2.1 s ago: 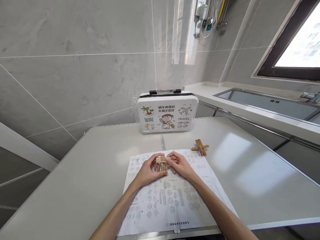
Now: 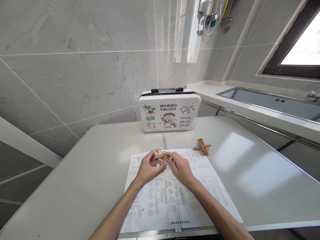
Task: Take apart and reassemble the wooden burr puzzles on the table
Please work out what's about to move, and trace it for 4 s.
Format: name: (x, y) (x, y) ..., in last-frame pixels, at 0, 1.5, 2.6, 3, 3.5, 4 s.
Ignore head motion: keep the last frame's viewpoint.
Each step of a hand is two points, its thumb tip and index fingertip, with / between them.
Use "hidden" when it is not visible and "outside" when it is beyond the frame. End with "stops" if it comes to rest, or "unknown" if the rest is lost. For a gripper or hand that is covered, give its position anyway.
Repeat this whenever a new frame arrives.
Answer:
light wooden burr puzzle: (159, 157) (162, 161) (162, 160) (173, 147) (187, 145) (189, 146)
left hand: (165, 165)/(161, 151) (161, 158)/(163, 152) (168, 169)/(165, 151) (164, 161)/(161, 147) (162, 158)/(162, 155) (163, 159)/(163, 158)
right hand: (168, 159)/(164, 155) (166, 162)/(162, 158) (167, 156)/(170, 166) (176, 146)/(175, 155) (186, 143)/(185, 148) (181, 145)/(182, 149)

